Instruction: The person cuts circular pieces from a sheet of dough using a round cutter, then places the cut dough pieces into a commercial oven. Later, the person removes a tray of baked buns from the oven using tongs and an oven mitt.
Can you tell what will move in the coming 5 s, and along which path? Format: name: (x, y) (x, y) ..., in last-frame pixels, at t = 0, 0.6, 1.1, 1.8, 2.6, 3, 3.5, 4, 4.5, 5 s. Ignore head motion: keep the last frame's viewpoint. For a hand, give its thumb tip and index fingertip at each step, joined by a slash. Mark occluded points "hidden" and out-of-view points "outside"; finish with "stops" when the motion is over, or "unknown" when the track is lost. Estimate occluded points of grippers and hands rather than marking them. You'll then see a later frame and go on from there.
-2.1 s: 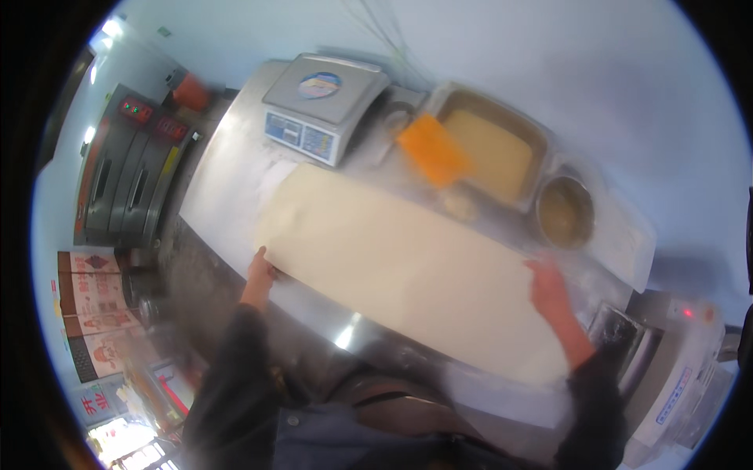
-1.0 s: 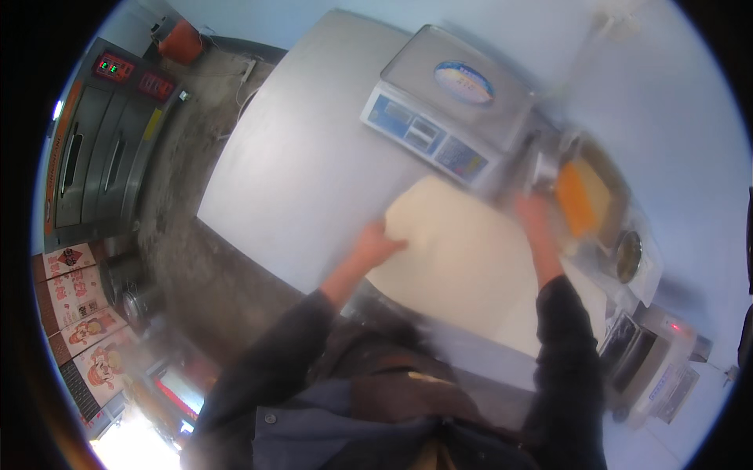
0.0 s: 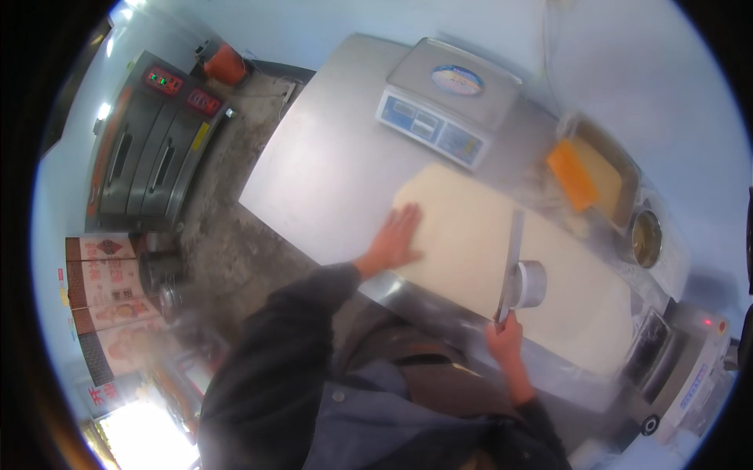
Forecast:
round metal dough cutter with bar handle: (525, 283) (532, 185) hidden hidden hidden hidden hidden hidden hidden (529, 165)
upper steel oven door with bar handle: (124, 156) (124, 156) (124, 156) (124, 156) (130, 178) (119, 177) (129, 146) stops
left hand: (420, 252)/(419, 212) (331, 269)/(326, 232) (258, 232)/(251, 227) (132, 213)/(137, 201) (203, 186)/(209, 181) (209, 192)/(215, 188) (183, 212)/(187, 209) (214, 242)/(214, 239) (244, 285)/(252, 283) (316, 335)/(320, 332)
right hand: (490, 324)/(496, 318) (523, 218)/(530, 218) (456, 174)/(463, 160) (154, 195)/(157, 194) (149, 159)/(148, 153) (141, 154)/(140, 148) (139, 160)/(133, 157) (180, 239)/(184, 248) (224, 317)/(238, 329) (266, 309)/(291, 292)

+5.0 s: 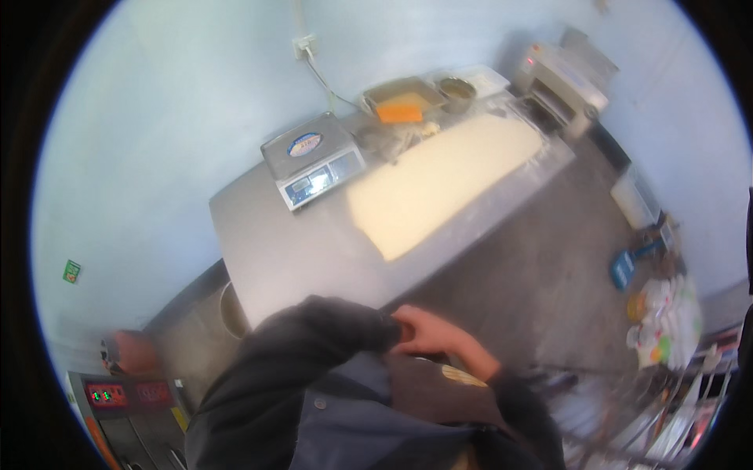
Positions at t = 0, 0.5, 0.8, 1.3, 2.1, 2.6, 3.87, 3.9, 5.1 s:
round metal dough cutter with bar handle: (376, 143) (376, 143) (360, 150) (395, 145) (361, 188) (361, 189) (365, 192) (366, 195) (375, 213)
left hand: (439, 349)/(438, 347) (429, 234)/(425, 235) (419, 248)/(415, 253) (418, 229)/(414, 232) (328, 199)/(332, 208) (329, 203)/(332, 212) (338, 208)/(342, 220) (340, 213)/(344, 225) (348, 225)/(351, 236)
right hand: (398, 347)/(391, 320) (407, 168)/(413, 169) (374, 170)/(379, 168) (418, 168)/(419, 173) (381, 180)/(386, 181) (379, 180)/(384, 182) (379, 184)/(388, 184) (381, 186)/(389, 186) (389, 204)/(396, 204)

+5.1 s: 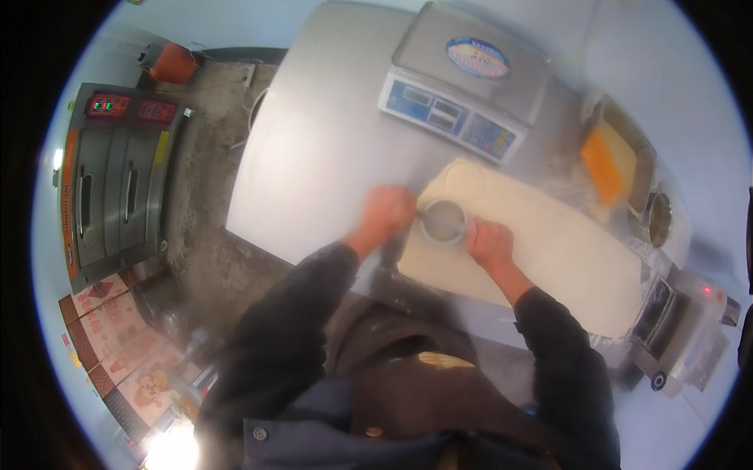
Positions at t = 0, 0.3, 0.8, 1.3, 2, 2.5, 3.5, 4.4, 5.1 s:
round metal dough cutter with bar handle: (444, 221) (439, 242) (428, 256) (425, 258) (504, 201) (501, 197) (478, 232) (474, 230) (466, 265)
left hand: (410, 193)/(401, 203) (400, 220)/(391, 234) (389, 242)/(384, 253) (390, 250)/(384, 262) (469, 189)/(461, 200) (466, 184)/(458, 195) (441, 226)/(435, 238) (438, 221)/(432, 231) (427, 268)/(424, 276)
right hand: (469, 223)/(475, 230) (471, 238)/(478, 243) (455, 244)/(463, 249) (455, 248)/(462, 255) (536, 190)/(540, 196) (530, 186)/(534, 192) (509, 213)/(515, 219) (504, 212)/(510, 218) (491, 243)/(500, 247)

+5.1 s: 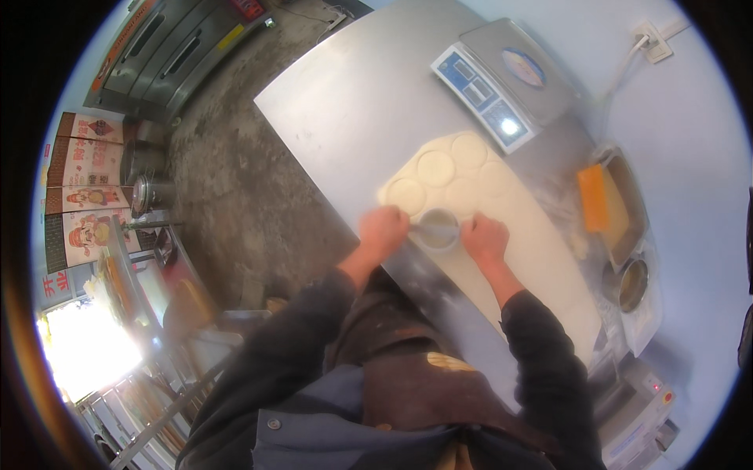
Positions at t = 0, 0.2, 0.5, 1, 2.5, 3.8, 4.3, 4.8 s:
round metal dough cutter with bar handle: (438, 230) (436, 231) (434, 232) (503, 226) (487, 236) (460, 259) stops
left hand: (402, 213)/(395, 223) (401, 214)/(394, 224) (400, 215)/(393, 225) (479, 206)/(466, 212) (460, 213)/(450, 219) (428, 242)/(418, 247) stops
right hand: (469, 221)/(476, 231) (467, 222)/(473, 230) (464, 227)/(469, 230) (532, 229)/(534, 237) (518, 235)/(522, 242) (492, 253)/(497, 260) (490, 259)/(495, 267) (491, 265)/(496, 272)

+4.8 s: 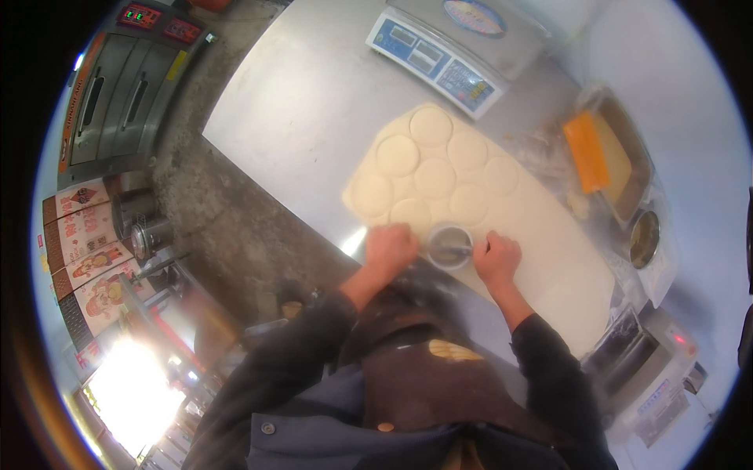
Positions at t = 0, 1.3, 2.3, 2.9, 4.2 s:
round metal dough cutter with bar handle: (449, 247) (526, 205) (508, 241) (500, 226) (474, 261)
left hand: (412, 235)/(404, 239) (494, 183)/(485, 191) (475, 224)/(464, 231) (468, 210)/(458, 219) (438, 252)/(430, 259)
right hand: (483, 243)/(489, 249) (556, 202)/(559, 210) (540, 233)/(545, 240) (530, 217)/(535, 223) (505, 249)/(512, 256)

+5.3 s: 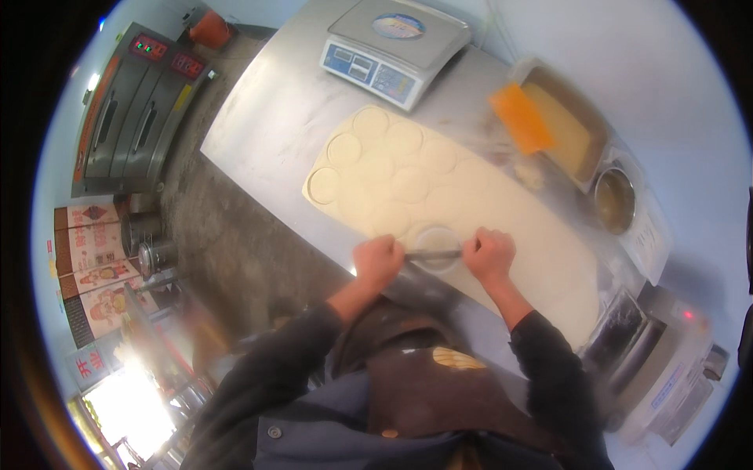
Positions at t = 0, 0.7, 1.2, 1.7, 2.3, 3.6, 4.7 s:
round metal dough cutter with bar handle: (434, 250) (507, 201) (505, 202) (504, 208) (478, 229) (460, 268) (461, 265)
left hand: (401, 241)/(394, 250) (477, 180)/(468, 189) (474, 179)/(466, 185) (474, 190)/(465, 197) (446, 212)/(437, 219) (426, 257)/(418, 263) (429, 255)/(421, 261)
right hand: (476, 238)/(482, 245) (538, 198)/(540, 204) (535, 199)/(536, 206) (538, 210)/(541, 217) (509, 220)/(516, 229) (494, 257)/(499, 263) (494, 261)/(498, 268)

